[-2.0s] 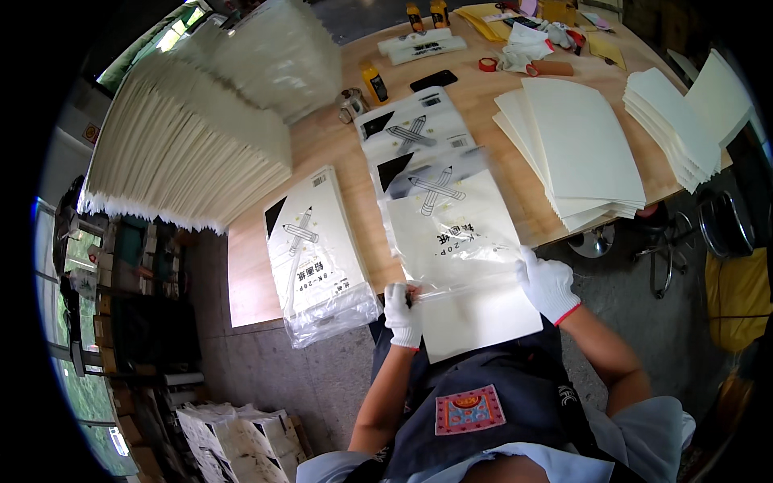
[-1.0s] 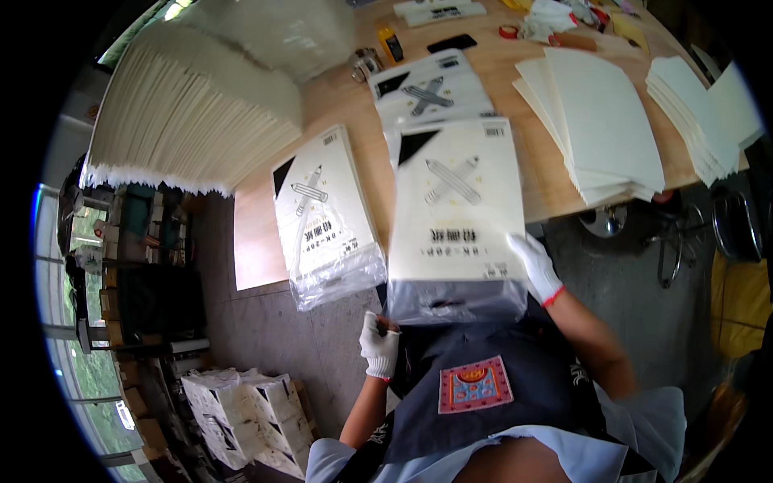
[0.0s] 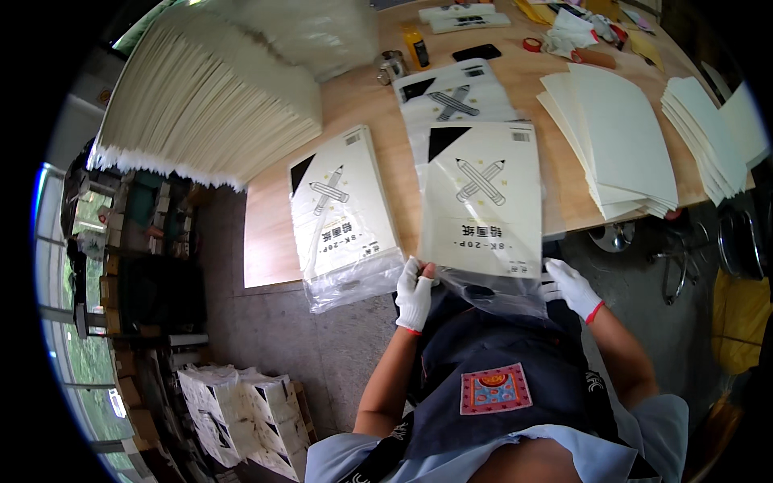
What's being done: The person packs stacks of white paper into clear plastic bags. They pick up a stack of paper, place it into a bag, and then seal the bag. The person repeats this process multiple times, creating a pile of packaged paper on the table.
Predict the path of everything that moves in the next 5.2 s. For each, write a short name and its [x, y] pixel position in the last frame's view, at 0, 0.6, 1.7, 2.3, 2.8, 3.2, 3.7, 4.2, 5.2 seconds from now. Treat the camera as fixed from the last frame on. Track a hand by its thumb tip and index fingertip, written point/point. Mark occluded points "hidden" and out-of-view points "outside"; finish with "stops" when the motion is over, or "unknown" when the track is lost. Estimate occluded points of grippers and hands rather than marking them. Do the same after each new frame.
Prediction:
clear plastic bag with pencil print: [482, 211] [342, 208] stops
stack of white paper: [482, 203] [340, 201] stops
clear plastic bag with pencil print: [456, 139] [456, 139] [500, 179] [460, 97] [500, 124] [511, 146] [509, 154] [519, 153] [568, 167]
left hand: [431, 264]/[429, 270] [315, 275]/[303, 270] [462, 156]/[442, 133] [427, 102]/[414, 88] [482, 218]/[472, 200] [494, 227]/[483, 219] [483, 210]/[485, 210] [479, 192]/[480, 189] [554, 259]/[571, 251]
right hand: [550, 264]/[541, 264] [382, 229]/[391, 233] [513, 288]/[506, 289] [514, 281]/[508, 283] [511, 280]/[505, 282] [500, 294]/[494, 294] [510, 260]/[503, 262] [500, 197]/[499, 200] [490, 203]/[485, 196]

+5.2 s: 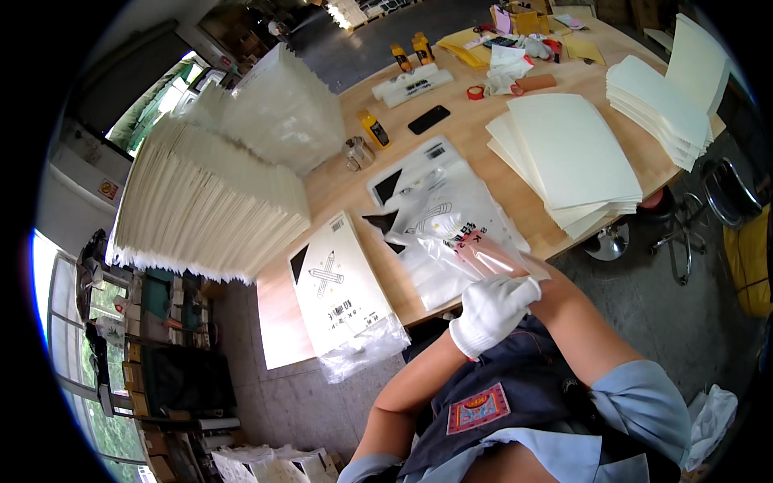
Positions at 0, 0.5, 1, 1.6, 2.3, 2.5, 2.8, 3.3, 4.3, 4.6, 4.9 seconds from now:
clear plastic bag with pencil print: [447, 235] [425, 216] [441, 229] [439, 244] [399, 257] [435, 223] [448, 230] [454, 264] [451, 282] [441, 264] [459, 265]
stack of white paper: [572, 147] [572, 147] [580, 143] [541, 240] [492, 268] [510, 271] [486, 253] [477, 281] [451, 275] [441, 257] [458, 257]
left hand: [518, 295]/[528, 284] [469, 254]/[473, 246] [510, 242]/[511, 227] [509, 276]/[507, 243] [468, 295]/[475, 245] [487, 331]/[486, 307] [531, 281]/[539, 273] [508, 331]/[512, 318] [403, 370]/[399, 375] [466, 347]/[467, 334] [472, 354]/[473, 357]
right hand: [459, 260]/[455, 255] [518, 254]/[511, 248] [564, 196]/[566, 191] [558, 250]/[545, 241] [524, 284]/[535, 274] [517, 261]/[511, 260] [478, 258]/[471, 241] [529, 281]/[535, 267] [507, 289]/[500, 287] [487, 273]/[483, 273] [508, 273]/[501, 275]

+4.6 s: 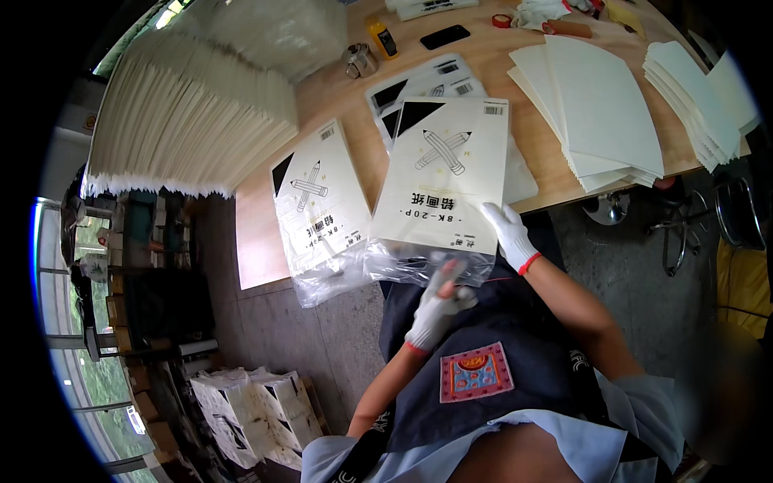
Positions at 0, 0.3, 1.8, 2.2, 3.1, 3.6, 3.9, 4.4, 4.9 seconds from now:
clear plastic bag with pencil print: [440, 187] [460, 190] [319, 209] stops
stack of white paper: [440, 179] [460, 182] [317, 203] stops
clear plastic bag with pencil print: [515, 169] [515, 169] [515, 169] [449, 145] [457, 149] [469, 169] [484, 180] [483, 176] [456, 137]
left hand: [454, 283]/[455, 268] [460, 293]/[460, 296] [373, 221]/[361, 201] [460, 195]/[451, 181] [451, 200]/[453, 202] [437, 169]/[439, 162] [474, 177]/[476, 159] [546, 258]/[565, 249] [494, 206]/[507, 196]
right hand: [486, 205]/[481, 205] [509, 211]/[501, 210] [443, 285]/[440, 284] [469, 271]/[465, 275] [476, 233]/[470, 238] [510, 220]/[518, 221] [534, 212]/[535, 230] [463, 198]/[461, 188] [572, 150]/[575, 142]

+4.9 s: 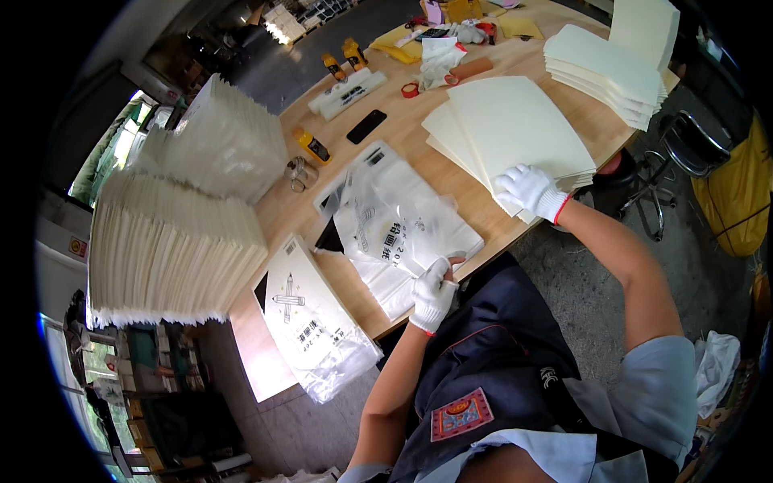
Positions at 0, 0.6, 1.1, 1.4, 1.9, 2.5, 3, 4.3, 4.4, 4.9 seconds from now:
clear plastic bag with pencil print: [389, 229] [378, 228] [390, 236] [351, 255] [379, 227] [398, 251] [408, 270] [373, 286] [322, 308] [304, 321]
stack of white paper: [519, 130] [485, 232] [496, 217] [433, 249] [427, 246] [437, 284] [433, 302] [370, 279] [318, 301] [301, 315]
left hand: [448, 272]/[457, 259] [439, 256]/[441, 238] [421, 253]/[412, 220] [382, 256]/[366, 218] [463, 279]/[467, 267] [423, 325]/[423, 321] [397, 346]/[400, 352] [354, 348]/[339, 340] [312, 362]/[299, 353] [311, 365]/[294, 358]
right hand: [503, 190]/[504, 181] [542, 230]/[535, 225] [522, 254]/[523, 242] [498, 268]/[501, 258] [442, 265]/[438, 249] [485, 263]/[491, 252] [501, 296]/[513, 296] [451, 305]/[445, 305] [405, 308]/[400, 308] [368, 337]/[377, 329]

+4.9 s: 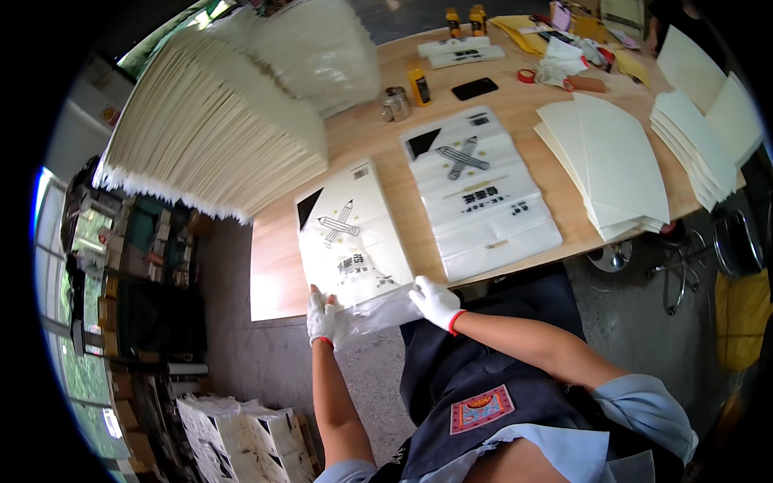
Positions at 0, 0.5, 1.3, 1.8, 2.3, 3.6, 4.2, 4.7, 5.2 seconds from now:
clear plastic bag with pencil print: [478, 191] [478, 191] [481, 191] [492, 203] [497, 219] [492, 222] [455, 200] [455, 212] [486, 204]
stack of white paper: [620, 157] [620, 157] [620, 157] [620, 157] [620, 157] [580, 215] [539, 206] [527, 263] [513, 242]
left hand: [330, 297]/[314, 284] [433, 261]/[425, 243] [489, 217]/[487, 220] [495, 183]/[495, 174] [554, 267]/[564, 256] [546, 279]/[545, 247] [453, 174]/[461, 149] [501, 296]/[502, 293] [532, 266]/[539, 259]
right hand: [411, 289]/[421, 284] [457, 334]/[449, 323] [503, 228]/[498, 231] [534, 231]/[532, 251] [524, 253]/[521, 246] [586, 239]/[578, 232] [602, 274]/[605, 263] [548, 264]/[537, 262] [519, 275]/[515, 251]

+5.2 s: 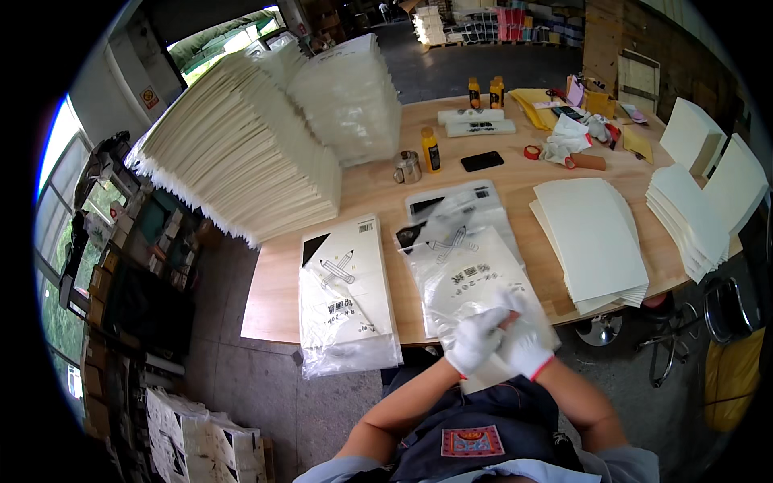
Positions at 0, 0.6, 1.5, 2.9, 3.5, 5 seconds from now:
clear plastic bag with pencil print: [467, 272] [471, 307] [456, 306] [347, 271] [345, 291] [341, 291]
stack of white paper: [489, 308] [474, 335] [459, 298] [344, 265] [344, 283] [340, 283]
clear plastic bag with pencil print: [457, 208] [457, 208] [457, 208] [457, 208] [457, 208] [465, 255]
left hand: [501, 331]/[508, 325] [420, 373]/[415, 375] [440, 389]/[437, 382] [298, 329]/[305, 335] [319, 342]/[305, 324] [473, 286]/[472, 286]
right hand: [490, 339]/[489, 316] [528, 370]/[537, 374] [494, 333]/[490, 329] [408, 320]/[402, 323] [416, 383]/[412, 381] [482, 293]/[476, 299]

